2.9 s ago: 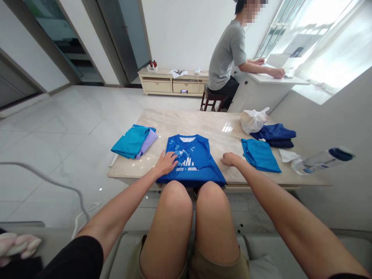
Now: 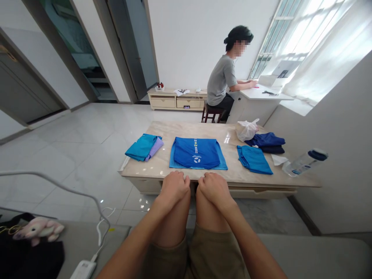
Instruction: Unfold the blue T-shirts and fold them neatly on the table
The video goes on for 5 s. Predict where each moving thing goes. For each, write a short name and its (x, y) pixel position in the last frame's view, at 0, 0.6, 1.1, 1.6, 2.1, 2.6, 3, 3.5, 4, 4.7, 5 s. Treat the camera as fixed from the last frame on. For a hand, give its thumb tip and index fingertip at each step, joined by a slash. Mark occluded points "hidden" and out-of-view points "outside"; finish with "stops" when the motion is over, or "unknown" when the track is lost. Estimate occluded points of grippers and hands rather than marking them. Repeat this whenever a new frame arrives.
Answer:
left hand: (186, 176)/(183, 181) (186, 177)/(185, 183) (183, 177)/(182, 182) (180, 177)/(181, 181) stops

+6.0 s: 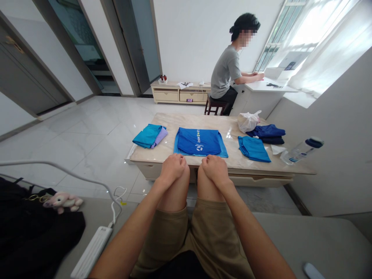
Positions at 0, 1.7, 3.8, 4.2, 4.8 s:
blue gradient T-shirt with white lettering: (201, 143) (201, 143) (195, 147) (192, 147) (190, 146)
left hand: (182, 158)/(183, 161) (178, 158)/(180, 161) (208, 155)/(207, 155) (190, 152)/(190, 151) (180, 156)/(174, 153)
right hand: (207, 158)/(207, 163) (224, 150)/(228, 149) (211, 136)/(214, 137) (201, 134)/(201, 133) (201, 137)/(201, 138)

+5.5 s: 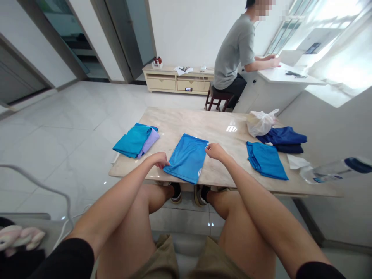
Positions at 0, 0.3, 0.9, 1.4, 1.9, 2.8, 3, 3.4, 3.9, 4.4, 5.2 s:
blue gradient T-shirt with white lettering: (188, 158) (186, 160) (186, 160) (188, 163) (190, 164) (192, 140) (191, 144) (188, 159) (188, 160) (186, 159) (119, 133)
left hand: (170, 170)/(164, 167) (171, 161)/(169, 159) (174, 167)/(172, 163) unknown
right hand: (206, 152)/(206, 155) (213, 157)/(213, 161) (212, 159)/(211, 161) (205, 161)/(205, 162) (198, 159)/(203, 160) (211, 124)/(214, 131) (209, 126)/(213, 133) (210, 150)/(208, 149) (200, 163)/(200, 164) (200, 161)/(202, 161) (206, 164)/(208, 165)

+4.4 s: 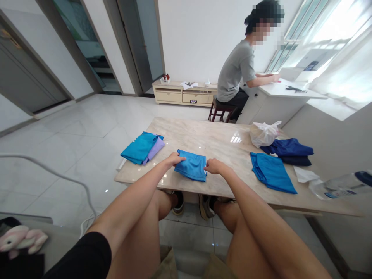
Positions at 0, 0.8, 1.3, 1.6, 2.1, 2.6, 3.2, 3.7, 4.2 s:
blue gradient T-shirt with white lettering: (191, 166) (129, 139) (141, 147) stops
bright blue T-shirt with small logos: (272, 172) (272, 172) (272, 172) (272, 172) (272, 172) (271, 166) (244, 149) (204, 156) (201, 162)
left hand: (187, 160)/(183, 159) (121, 132)/(118, 131) (146, 163)/(143, 163) (183, 149)/(183, 149) (209, 174)/(205, 171) (214, 170)/(210, 168) (206, 151)/(204, 146) (190, 158)/(189, 159) (195, 145)/(191, 149)
right hand: (204, 169)/(206, 169) (210, 171)/(212, 173) (207, 172)/(209, 172) (213, 174)/(213, 173) (245, 171)/(245, 169) (265, 175)/(268, 177) (268, 133)/(264, 134) (232, 126)/(230, 131) (216, 145)/(220, 141)

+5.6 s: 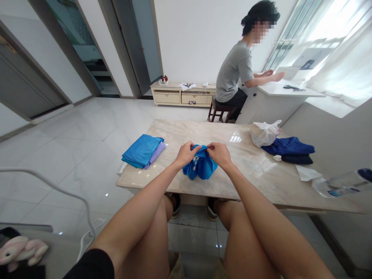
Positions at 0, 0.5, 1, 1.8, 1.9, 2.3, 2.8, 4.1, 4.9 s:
bright blue T-shirt with small logos: (200, 163) (208, 161) (207, 148) (199, 171) (198, 169) (197, 164) (196, 170) (197, 166) (193, 165)
left hand: (201, 147)/(195, 150) (186, 159)/(182, 160) (159, 126)/(162, 130) (198, 185)/(197, 177) (203, 194)/(203, 183) (207, 166)/(208, 167) (186, 144)/(183, 146) (204, 145)/(204, 148) (170, 146)/(167, 143)
right hand: (209, 149)/(206, 148) (234, 144)/(231, 141) (250, 140)/(248, 136) (230, 155)/(229, 148) (230, 156)/(229, 150) (224, 156)/(222, 159) (207, 163)/(209, 163) (210, 149)/(213, 152) (226, 150)/(222, 148)

